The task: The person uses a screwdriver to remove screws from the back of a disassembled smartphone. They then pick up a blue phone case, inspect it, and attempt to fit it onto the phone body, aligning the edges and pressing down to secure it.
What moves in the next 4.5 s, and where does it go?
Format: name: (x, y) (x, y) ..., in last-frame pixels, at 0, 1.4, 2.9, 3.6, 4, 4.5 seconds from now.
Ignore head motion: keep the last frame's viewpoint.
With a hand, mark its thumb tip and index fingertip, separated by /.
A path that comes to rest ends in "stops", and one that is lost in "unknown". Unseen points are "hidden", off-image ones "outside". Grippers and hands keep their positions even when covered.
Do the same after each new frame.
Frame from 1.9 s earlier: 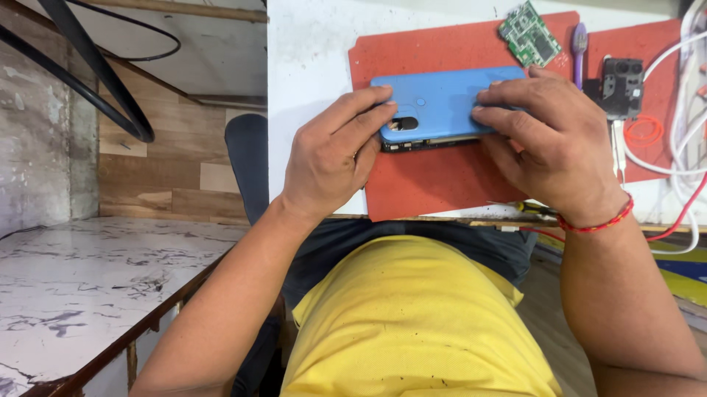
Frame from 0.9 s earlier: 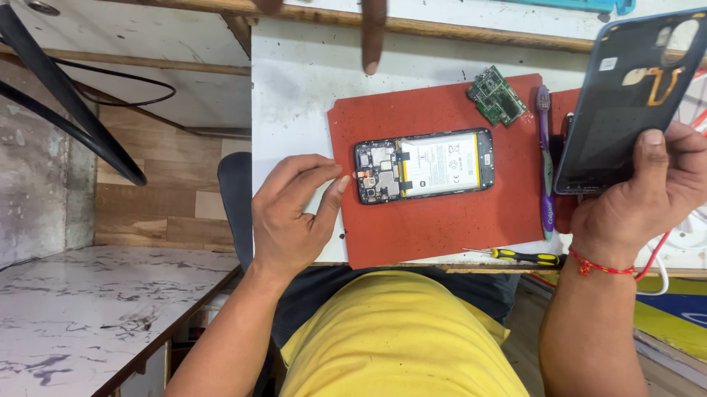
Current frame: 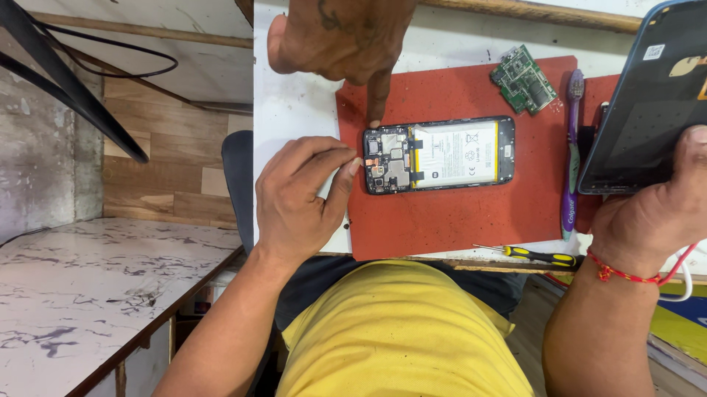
blue phone back cover: (654, 97) (650, 96) (644, 96) (479, 110) (561, 16) outside
left hand: (354, 162)/(351, 153) (379, 174)/(365, 141) (401, 208)/(385, 141) (386, 211)/(379, 188) (370, 205)/(360, 154) (217, 173)/(280, 129)
right hand: (688, 144)/(656, 118) (678, 133)/(682, 121) (674, 124)/(688, 114) (526, 114)/(523, 105) (606, 54)/(609, 39) (689, 24)/(677, 7)

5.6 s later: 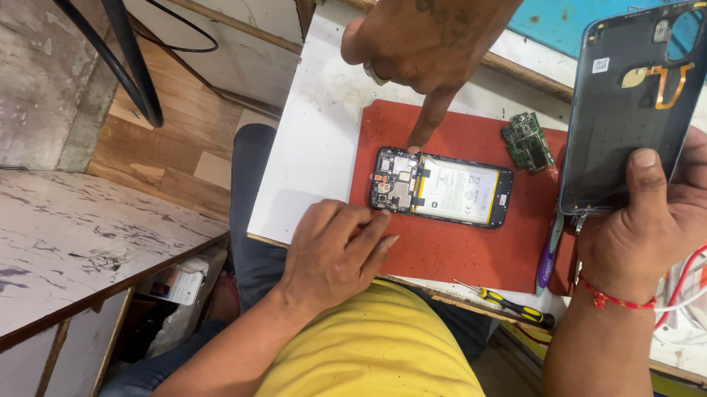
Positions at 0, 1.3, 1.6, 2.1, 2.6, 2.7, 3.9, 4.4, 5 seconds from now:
blue phone back cover: (632, 108) (489, 159) (472, 173) (458, 183) (449, 187) (449, 188) (449, 202) (440, 212) (441, 208)
left hand: (390, 240)/(387, 216) (408, 236)/(402, 204) (425, 204)/(422, 185) (425, 193)/(426, 180) (421, 196)/(424, 189) (420, 196)/(422, 191) (399, 214)/(406, 205) (381, 218)/(403, 211) (395, 219)/(408, 211)
right hand: (641, 151)/(657, 137) (526, 182)/(537, 163) (506, 193)/(515, 175) (499, 202)/(502, 190) (491, 204)/(490, 193) (491, 204)/(490, 193) (484, 216)/(492, 208) (472, 226)/(466, 228) (473, 228)/(466, 227)

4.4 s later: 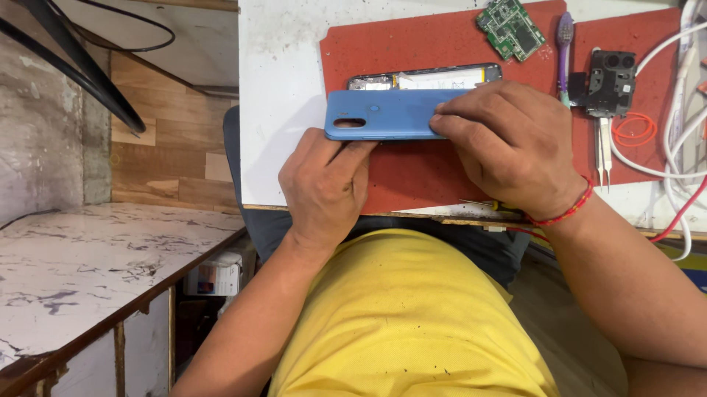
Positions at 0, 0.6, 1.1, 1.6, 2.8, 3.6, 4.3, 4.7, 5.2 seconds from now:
blue phone back cover: (409, 115) (408, 111) (405, 108) (413, 99) (411, 98) (419, 80) (427, 70) (423, 71) (417, 77)
left hand: (359, 148)/(376, 132) (374, 145)/(383, 131) (381, 150)/(385, 138) (377, 164)/(386, 145) (362, 156)/(364, 145) (334, 99)/(336, 75) (340, 107)/(346, 84) (343, 106)/(348, 82) (347, 108)/(350, 89)
right hand: (446, 121)/(437, 120) (449, 123)/(438, 120) (451, 118)/(438, 114) (457, 116)/(447, 103) (458, 102)/(444, 82) (467, 145)/(499, 119) (464, 113)/(478, 112) (408, 139)/(404, 125) (408, 117)/(397, 116)

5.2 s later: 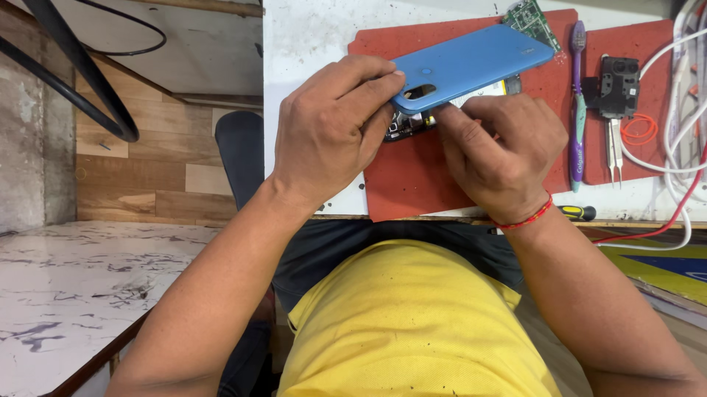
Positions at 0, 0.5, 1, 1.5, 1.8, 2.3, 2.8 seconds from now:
right hand: (448, 110)/(442, 109) (444, 125)/(452, 125) (441, 127)/(432, 123) (442, 143)/(430, 129) (434, 150)/(424, 127) (428, 155)/(420, 129) (466, 150)/(437, 126)

